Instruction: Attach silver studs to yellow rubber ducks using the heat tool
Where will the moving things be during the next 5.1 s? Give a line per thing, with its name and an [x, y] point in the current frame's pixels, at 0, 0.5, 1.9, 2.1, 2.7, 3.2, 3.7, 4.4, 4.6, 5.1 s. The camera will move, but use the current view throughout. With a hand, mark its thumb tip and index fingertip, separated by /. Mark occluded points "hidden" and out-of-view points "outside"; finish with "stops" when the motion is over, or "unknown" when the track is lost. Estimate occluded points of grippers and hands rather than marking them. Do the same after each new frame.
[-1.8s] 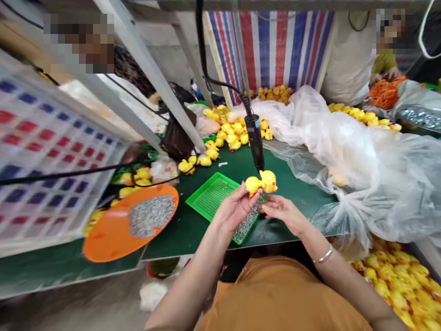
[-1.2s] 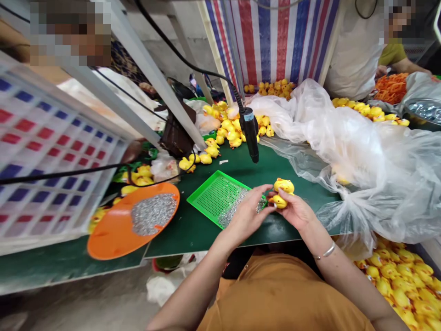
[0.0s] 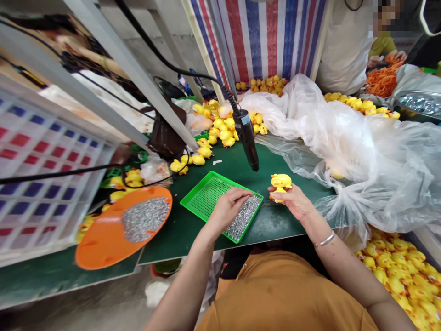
yellow toy duck: [280, 187] [280, 189] [279, 194] [279, 194] [278, 196] [280, 195] [281, 194] [287, 195] stops
black corded electric tool: [246, 138] [246, 138] [246, 138] [246, 138] [246, 138] [246, 138] [246, 138] [242, 172] [243, 175] [255, 165]
left hand: [249, 196]/[254, 197] [270, 192]/[269, 190] [249, 197]/[250, 197] [247, 205]/[248, 209] [271, 202]/[273, 203] [270, 206]/[273, 207] [248, 149]/[232, 134] [275, 169]/[261, 159] [274, 172]/[262, 160] [285, 162]/[274, 163]
right hand: [271, 196]/[272, 180] [271, 202]/[271, 185] [269, 204]/[268, 193] [269, 204]/[268, 192] [268, 216]/[267, 192] [271, 217]/[269, 189] [271, 213]/[273, 194] [275, 210]/[279, 187] [276, 210]/[279, 188] [270, 206]/[276, 186]

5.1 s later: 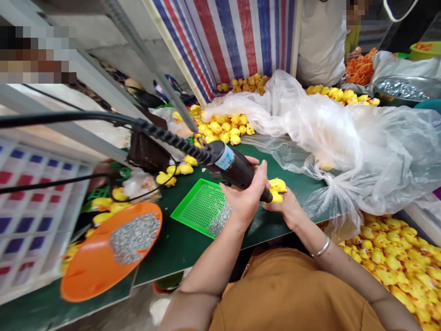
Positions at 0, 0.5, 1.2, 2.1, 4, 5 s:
yellow toy duck: [277, 190] [275, 192] [275, 195] [274, 199] hidden hidden
black corded electric tool: [236, 168] [232, 175] [214, 178] [228, 170] [237, 140] [237, 140]
left hand: [267, 162]/[257, 164] [271, 177]/[259, 174] [254, 162]/[237, 159] [265, 159]/[249, 163] unknown
right hand: [262, 206]/[267, 185] [263, 210]/[266, 188] [267, 207]/[270, 192] [267, 209]/[267, 196] [270, 212]/[270, 206] [266, 209]/[258, 200]

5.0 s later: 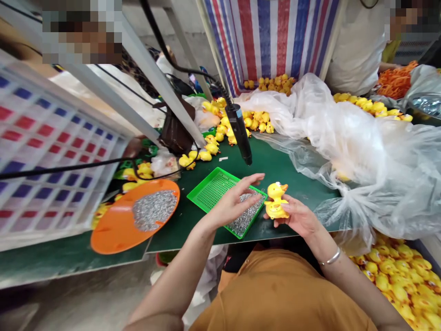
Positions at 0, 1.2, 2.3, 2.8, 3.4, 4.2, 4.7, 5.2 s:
yellow toy duck: [277, 201] [294, 190] [290, 193] [287, 197] [284, 199] [281, 203] [281, 203] [283, 208]
black corded electric tool: [239, 132] [239, 132] [239, 132] [239, 132] [239, 132] [239, 132] [239, 132] [250, 141]
left hand: [255, 195]/[259, 182] [250, 199]/[252, 200] [267, 193]/[268, 194] [249, 199]/[251, 202] [257, 195]/[258, 196] [276, 199]/[277, 200] [277, 198]/[274, 199] [258, 154]/[247, 139]
right hand: [279, 208]/[271, 198] [287, 187]/[287, 186] [281, 187]/[283, 189] [278, 195]/[280, 194] [273, 198]/[276, 196] [268, 214]/[271, 202] [269, 217]/[270, 204] [274, 208]/[273, 204]

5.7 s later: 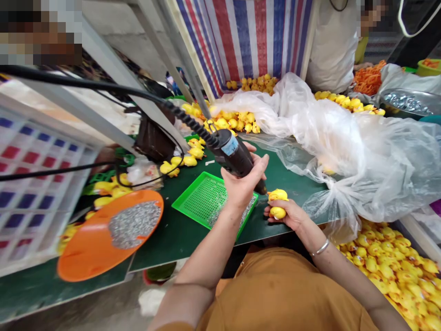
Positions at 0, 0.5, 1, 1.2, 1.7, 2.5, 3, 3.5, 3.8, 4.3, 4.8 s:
yellow toy duck: [278, 203] [276, 200] [274, 202] [273, 203] [275, 203] [277, 193] [278, 193] [280, 192] [281, 194] [302, 198] hidden
black corded electric tool: [238, 158] [243, 159] [251, 158] [249, 160] [250, 163] [215, 163] [220, 177] [245, 179] [245, 181] [221, 147] [220, 135]
left hand: [267, 158]/[254, 151] [271, 156]/[262, 150] [276, 155]/[267, 156] [276, 157]/[267, 158] [276, 158]/[263, 158] [261, 155]/[244, 153] [260, 170]/[244, 163] [277, 172]/[263, 172] [277, 179]/[265, 174] [247, 139]/[233, 139] [216, 156]/[201, 142]
right hand: [267, 203]/[269, 203] [265, 199]/[266, 199] [263, 202]/[263, 203] [262, 204]/[262, 204] [263, 202]/[263, 202] [266, 192]/[268, 191] [268, 192]/[270, 191] [271, 193]/[271, 188] [271, 195]/[273, 191] [296, 207]/[294, 192] [345, 246]/[338, 223]

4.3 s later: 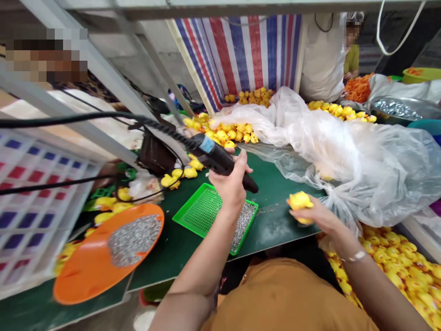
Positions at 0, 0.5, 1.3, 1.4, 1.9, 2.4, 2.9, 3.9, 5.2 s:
yellow toy duck: hidden [191, 155] [227, 184] [227, 185] [250, 193] [273, 200] [271, 202] [271, 205] [274, 208]
black corded electric tool: [220, 160] [219, 147] stops
left hand: [245, 152]/[232, 152] [216, 167]/[201, 154] [226, 191]/[228, 173] [229, 192]/[227, 175] [255, 202]/[247, 183] [240, 213]/[242, 212] [240, 208]/[241, 206] [266, 203]/[267, 203] [246, 213]/[248, 212]
right hand: [295, 215]/[293, 200] [347, 253]/[339, 229] [261, 225]/[261, 218] [259, 223]/[260, 216] [251, 210]/[255, 196] [270, 207]/[267, 198] [264, 203]/[262, 195] [263, 223]/[264, 206] [269, 208]/[266, 201]

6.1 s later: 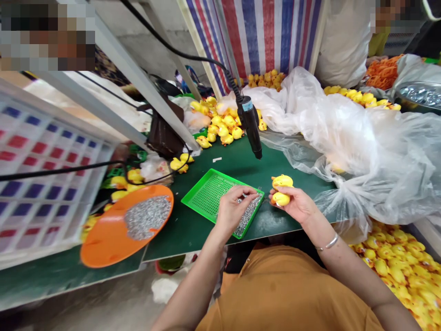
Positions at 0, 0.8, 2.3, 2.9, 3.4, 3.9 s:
yellow toy duck: [282, 189] [280, 191] [282, 193] [282, 194] [282, 198] [280, 204]
black corded electric tool: [250, 125] [250, 125] [256, 151] [250, 155] [257, 159] [264, 162]
left hand: [256, 193]/[256, 195] [264, 186]/[253, 180] [281, 148]/[274, 146] [279, 149]/[271, 148] [286, 152]/[275, 156] [299, 166]/[286, 166]
right hand: [276, 189]/[274, 184] [274, 190]/[274, 186] [271, 192]/[273, 190] [271, 193]/[271, 193] [272, 198]/[272, 198] [269, 204]/[269, 202]

